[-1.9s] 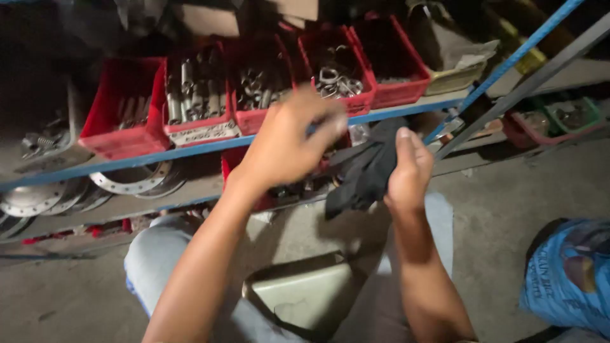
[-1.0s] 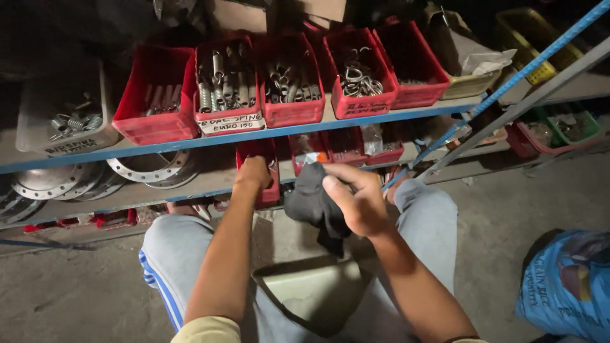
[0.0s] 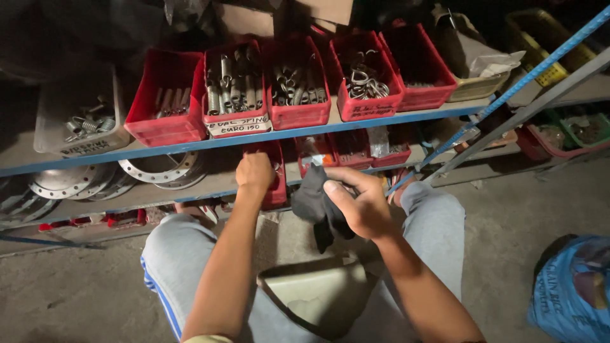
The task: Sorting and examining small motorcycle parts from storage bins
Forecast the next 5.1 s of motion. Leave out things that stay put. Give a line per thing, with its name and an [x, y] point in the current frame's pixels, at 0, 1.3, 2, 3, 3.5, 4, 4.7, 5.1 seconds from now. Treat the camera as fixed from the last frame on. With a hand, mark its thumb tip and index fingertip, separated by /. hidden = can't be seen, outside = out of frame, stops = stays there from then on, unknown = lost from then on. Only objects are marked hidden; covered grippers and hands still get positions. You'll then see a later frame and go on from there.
dark gray cloth rag: [317, 202] [336, 179] [323, 179] [313, 200] [314, 201] [320, 207] [311, 198] [304, 198]
silver hooked torsion spring: hidden [294, 166] [299, 163] [303, 152] [303, 160] [306, 159] [296, 153] [289, 154]
left hand: [262, 162]/[258, 167] [284, 162]/[290, 157] [301, 172]/[297, 150] [303, 161]/[304, 151] [299, 165]/[304, 157] [303, 167]/[304, 159] [292, 156]/[297, 151] [284, 150]/[291, 149]
right hand: [320, 186]/[313, 175] [340, 160]/[329, 130] [328, 163]/[329, 147] [313, 174]/[314, 183] [294, 181]/[304, 194] [317, 182]/[313, 195] [310, 185]/[309, 194] [308, 182]/[302, 193]

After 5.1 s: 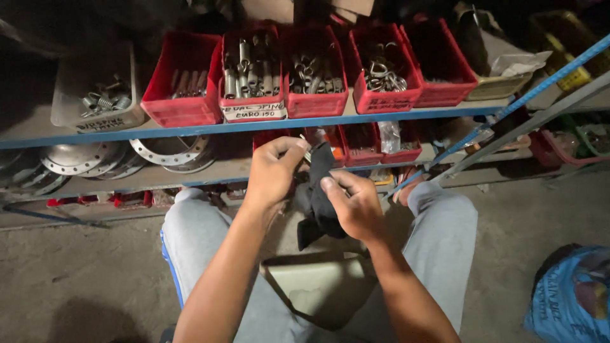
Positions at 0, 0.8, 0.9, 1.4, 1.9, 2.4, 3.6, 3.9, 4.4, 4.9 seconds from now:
dark gray cloth rag: [319, 195] [315, 194] [320, 192] [315, 194] [308, 217] [337, 184] [339, 174] [340, 195] [372, 185] [395, 180]
silver hooked torsion spring: [307, 151] [303, 150] [307, 151] [300, 160] [306, 167] [316, 165] [314, 183] [337, 168] [363, 131] hidden
left hand: [302, 146]/[309, 145] [305, 148]/[310, 148] [303, 143]/[309, 145] [298, 150]/[305, 153] [303, 149]/[308, 160] [313, 158]/[314, 156] [317, 163]/[324, 166] [339, 180]/[339, 159] [368, 134]/[368, 124] [381, 47]/[379, 34]
right hand: [324, 180]/[317, 191] [317, 186]/[319, 193] [324, 181]/[322, 193] [316, 181]/[318, 197] [330, 184]/[322, 195] [339, 171]/[346, 190] [321, 180]/[329, 175] [347, 165]/[345, 179] [418, 156]/[394, 160] [425, 159]/[406, 160]

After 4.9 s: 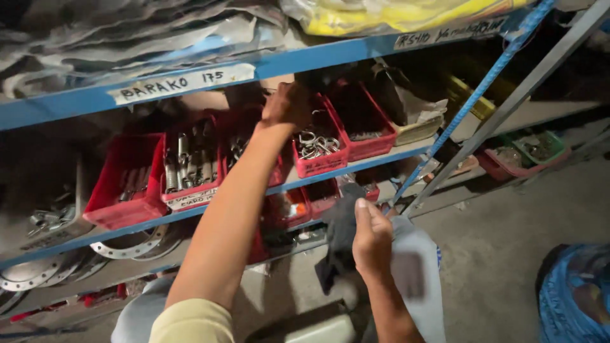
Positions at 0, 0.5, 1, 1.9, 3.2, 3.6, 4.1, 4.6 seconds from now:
dark gray cloth rag: [340, 232] [326, 228] [317, 231] [282, 260] [292, 270] [270, 262] [279, 288] [274, 272]
silver hooked torsion spring: hidden hidden hidden [247, 231] [255, 252] [248, 245] hidden hidden
left hand: [306, 108]/[302, 98] [245, 251]/[241, 251] [228, 227]/[227, 225] [251, 232]/[251, 220] [268, 237]/[270, 237] [255, 227]/[261, 231] [258, 243]/[261, 250] [255, 229]/[263, 235]
right hand: [362, 207]/[348, 210] [348, 186]/[345, 191] [342, 196]/[333, 195] [277, 239]/[273, 221] [285, 244]/[291, 260] [265, 264]/[270, 265] [283, 255]/[275, 254] [277, 258]/[283, 273]

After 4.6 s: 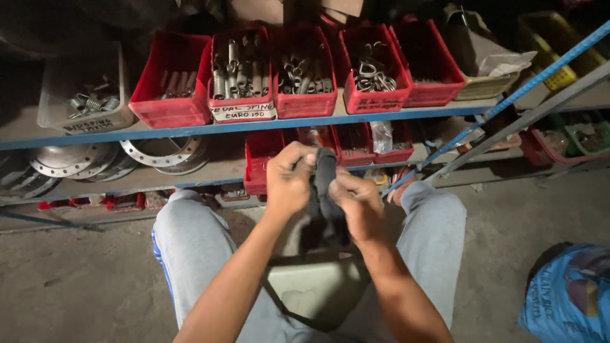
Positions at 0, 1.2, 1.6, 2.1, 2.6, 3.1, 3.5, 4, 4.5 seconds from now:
dark gray cloth rag: [324, 200] [323, 210] [314, 178] [316, 229] [319, 196] [338, 181] [322, 203] [374, 184] [385, 189]
silver hooked torsion spring: hidden hidden hidden hidden hidden [293, 163] [330, 160] [341, 107] hidden
left hand: [316, 153]/[324, 159] [314, 154]/[321, 163] [301, 162]/[309, 152] [327, 161]/[331, 173] [309, 159]/[313, 162] [284, 144]/[293, 146] [313, 160]/[317, 158] [341, 109]/[344, 106] [376, 49]/[365, 38]
right hand: [329, 187]/[332, 202] [331, 179]/[318, 187] [317, 184]/[316, 184] [328, 194]/[313, 194] [328, 186]/[319, 187] [353, 172]/[346, 161] [347, 173]/[338, 182] [408, 153]/[392, 170] [418, 172]/[424, 155]

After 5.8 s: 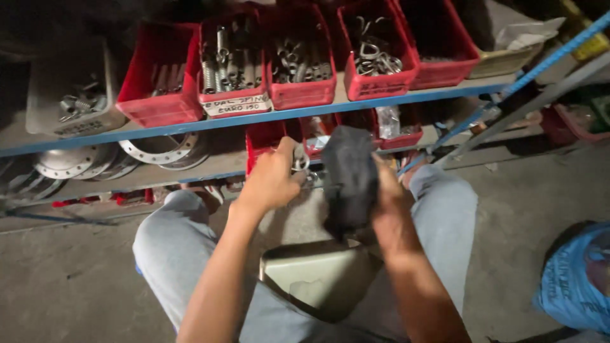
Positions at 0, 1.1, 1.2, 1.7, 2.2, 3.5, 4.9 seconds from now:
dark gray cloth rag: [348, 181] [326, 180] [322, 178] [320, 200] [320, 195] [338, 192] [351, 186]
silver hooked torsion spring: [299, 160] [317, 146] [312, 154] [311, 164] [312, 164] [298, 160] [339, 173]
left hand: [303, 179]/[295, 158] [305, 141]/[312, 145] [306, 140]/[312, 149] [315, 145]/[316, 149] [309, 151]/[316, 152] [287, 135]/[301, 142] [338, 174]/[340, 178]
right hand: [368, 155]/[353, 146] [337, 176]/[332, 174] [320, 175]/[321, 181] [333, 175]/[321, 181] [326, 171]/[322, 191] [357, 165]/[343, 160] [361, 157]/[358, 183]

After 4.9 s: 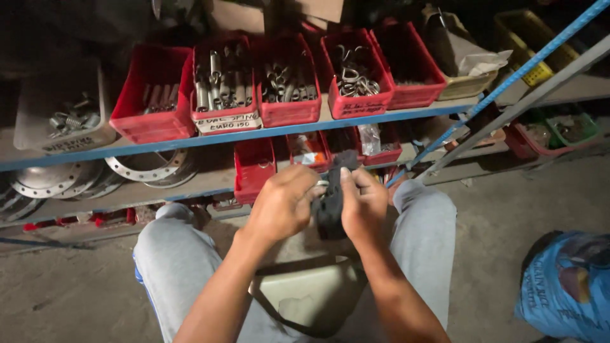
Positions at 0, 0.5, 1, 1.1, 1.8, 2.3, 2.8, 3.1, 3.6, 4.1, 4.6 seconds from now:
dark gray cloth rag: [333, 198] [376, 180] [382, 183] [380, 180] [387, 178] [401, 179] [371, 190] [328, 199] [339, 196] [329, 196] [323, 199]
silver hooked torsion spring: hidden hidden hidden hidden hidden hidden hidden [320, 152] [334, 149] [316, 172] [309, 176]
left hand: [319, 186]/[321, 190] [333, 131]/[337, 129] [350, 92]/[356, 82] [351, 101]/[347, 87] [263, 163]/[258, 167] [262, 178]/[257, 177] [276, 165]/[269, 164] [321, 167]/[323, 148] [328, 173]/[333, 151] [314, 159]/[318, 152] [305, 158]/[311, 159]
right hand: [341, 171]/[339, 194] [410, 152]/[394, 169] [419, 150]/[401, 161] [414, 154]/[398, 169] [406, 148]/[386, 143] [407, 152]/[391, 152] [393, 157]/[382, 163] [335, 168]/[328, 160] [350, 163]/[336, 162] [332, 166]/[325, 175] [325, 174]/[321, 188]

